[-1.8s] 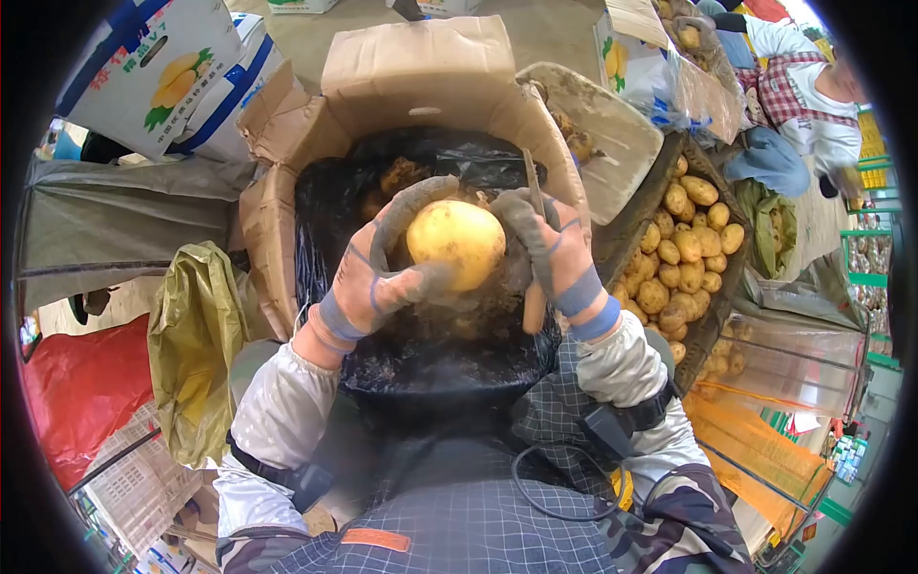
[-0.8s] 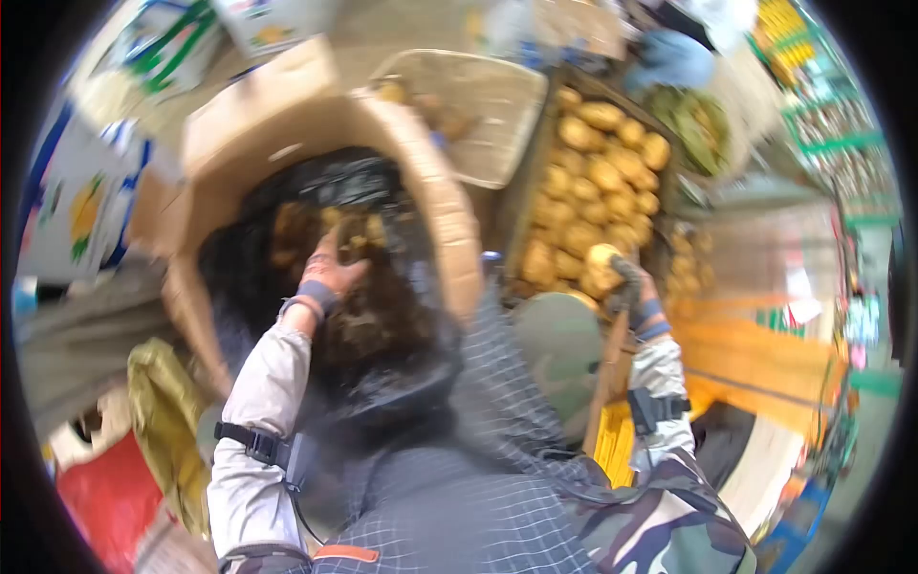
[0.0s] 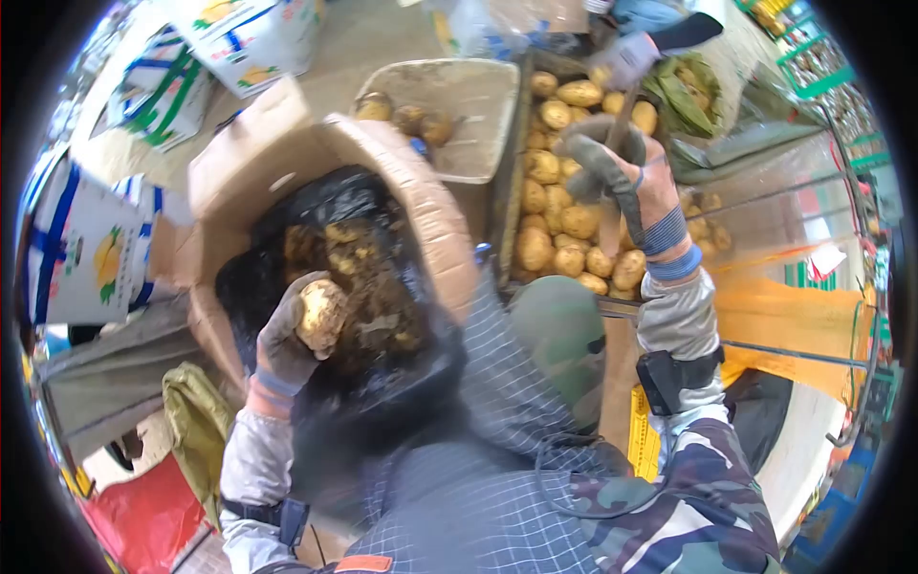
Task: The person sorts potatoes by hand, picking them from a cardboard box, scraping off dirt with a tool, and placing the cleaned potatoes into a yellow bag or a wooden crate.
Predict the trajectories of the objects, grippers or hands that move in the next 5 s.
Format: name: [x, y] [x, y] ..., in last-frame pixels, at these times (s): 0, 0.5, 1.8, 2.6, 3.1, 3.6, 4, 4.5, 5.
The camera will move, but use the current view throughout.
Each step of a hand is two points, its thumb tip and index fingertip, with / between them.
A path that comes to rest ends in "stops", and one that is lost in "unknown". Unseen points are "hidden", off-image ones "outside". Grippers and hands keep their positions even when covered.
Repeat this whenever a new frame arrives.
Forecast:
wooden-handled knife: [615, 172] [305, 313] [321, 317] [341, 303] [367, 284] [353, 269] [345, 281] [341, 289] [365, 295]
dirt-spotted yellow potato: [321, 313] [240, 328] [257, 304] [264, 303] [261, 303] [249, 310] [272, 312] [256, 314] [272, 318]
left hand: [289, 299]/[324, 273] [258, 352]/[233, 278] [231, 297]/[262, 289] [289, 330]/[253, 268] [292, 315]/[253, 269] [235, 307]/[265, 281] [251, 302]/[284, 286] [276, 336]/[268, 270] [307, 330]/[274, 278]
right hand: [579, 146]/[573, 143] [263, 311]/[269, 283] [275, 306]/[276, 270] [292, 280]/[299, 266] [324, 304]/[321, 264] [316, 279]/[313, 243] [316, 308]/[307, 262] [311, 310]/[304, 269] [329, 313]/[314, 281]

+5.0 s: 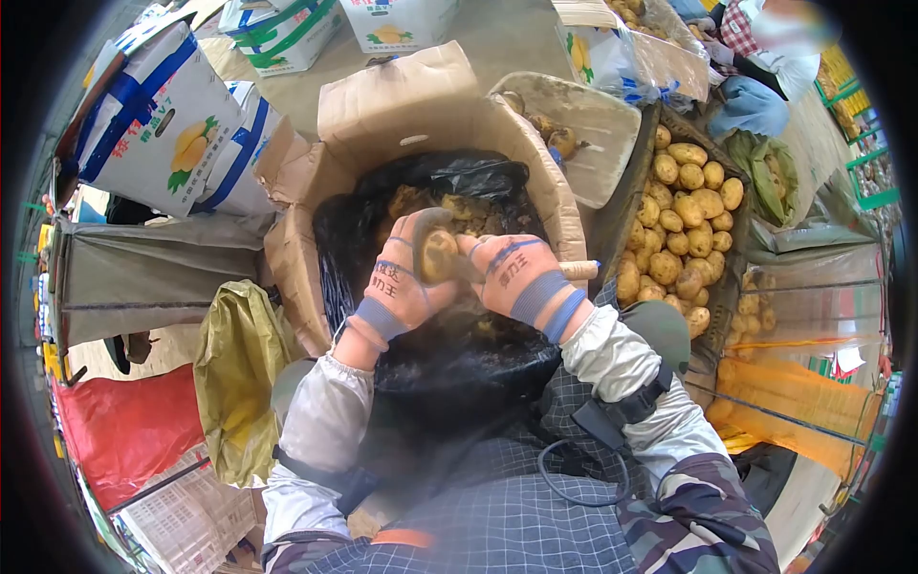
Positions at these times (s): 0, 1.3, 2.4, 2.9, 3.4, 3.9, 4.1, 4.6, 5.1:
wooden-handled knife: [516, 268] [512, 267] [524, 267] [626, 240] [699, 352] [683, 369] [710, 271] [502, 293] [506, 280]
dirt-spotted yellow potato: [438, 255] [455, 255] [445, 249] [583, 170] [703, 314] [697, 322] stops
oval yellow potato: hidden hidden hidden hidden hidden [469, 229] [483, 238] [425, 282] [449, 253]
left hand: [462, 281]/[445, 219] [469, 286]/[464, 213] [448, 268]/[444, 203] [448, 267]/[433, 218] [460, 206]/[426, 191] [478, 227]/[476, 210] [474, 235]/[498, 226] [434, 315]/[416, 241] [449, 285]/[435, 219]
right hand: [474, 274]/[464, 239] [479, 232]/[477, 236] [472, 262]/[464, 225] [592, 183]/[580, 178] [706, 314]/[690, 312] [671, 321]/[668, 314] [685, 259]/[688, 249] [455, 279]/[444, 250] [472, 259]/[456, 212]

